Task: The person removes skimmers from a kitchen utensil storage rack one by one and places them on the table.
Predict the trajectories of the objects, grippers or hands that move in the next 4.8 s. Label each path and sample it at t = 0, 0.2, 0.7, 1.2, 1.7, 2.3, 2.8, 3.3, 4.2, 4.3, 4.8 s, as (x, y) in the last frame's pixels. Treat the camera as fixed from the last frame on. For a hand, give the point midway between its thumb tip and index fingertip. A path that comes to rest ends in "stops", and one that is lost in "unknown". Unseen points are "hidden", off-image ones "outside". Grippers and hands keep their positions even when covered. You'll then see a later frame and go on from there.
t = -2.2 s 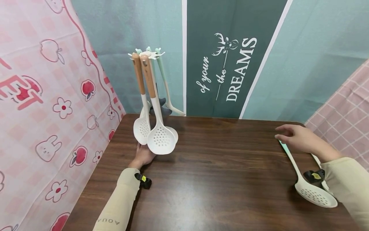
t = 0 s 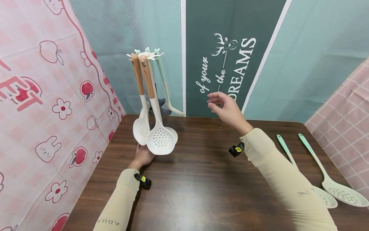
mint-handled skimmer: (166, 92) (166, 92) (166, 92) (166, 92) (166, 92) (166, 92) (167, 92) (169, 92) (174, 90) (174, 89) (183, 91)
right hand: (212, 101) (208, 100) (197, 95) (190, 90) (182, 88) (174, 84) (170, 90) (170, 92) (174, 90) (174, 89) (183, 88)

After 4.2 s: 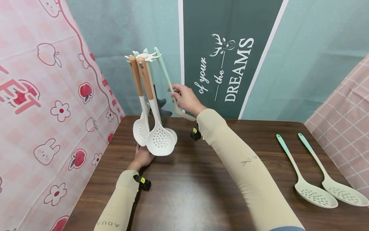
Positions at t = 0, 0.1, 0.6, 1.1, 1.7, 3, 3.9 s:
mint-handled skimmer: (172, 91) (172, 90) (181, 92) (187, 89) (196, 93) (226, 120) (246, 144)
right hand: (172, 91) (172, 90) (182, 89) (188, 87) (198, 89) (228, 115) (248, 138)

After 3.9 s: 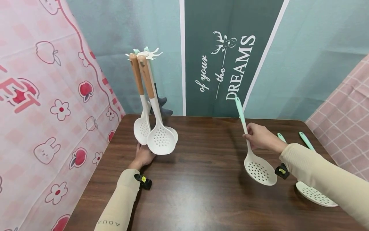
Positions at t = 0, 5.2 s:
mint-handled skimmer: (248, 142) (273, 171)
right hand: (250, 137) (273, 163)

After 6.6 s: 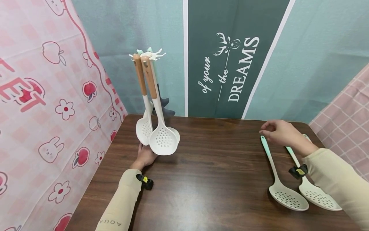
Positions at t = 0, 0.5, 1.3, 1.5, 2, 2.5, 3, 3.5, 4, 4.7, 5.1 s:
right hand: (266, 133) (242, 121) (200, 116) (194, 115) (174, 109) (161, 104) (159, 104) stops

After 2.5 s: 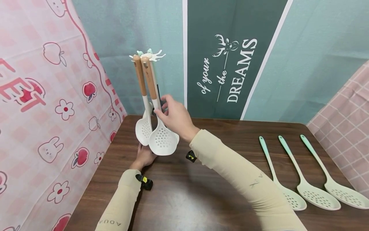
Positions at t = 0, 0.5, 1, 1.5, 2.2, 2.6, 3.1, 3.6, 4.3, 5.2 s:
large white skimmer with wooden handle: (159, 112) (158, 113) (157, 113) (158, 114) (158, 113) (157, 112) (158, 114) (169, 119) (191, 132) (217, 147)
right hand: (160, 105) (158, 104) (157, 104) (157, 104) (156, 102) (156, 103) (158, 107) (169, 109) (192, 121) (219, 134)

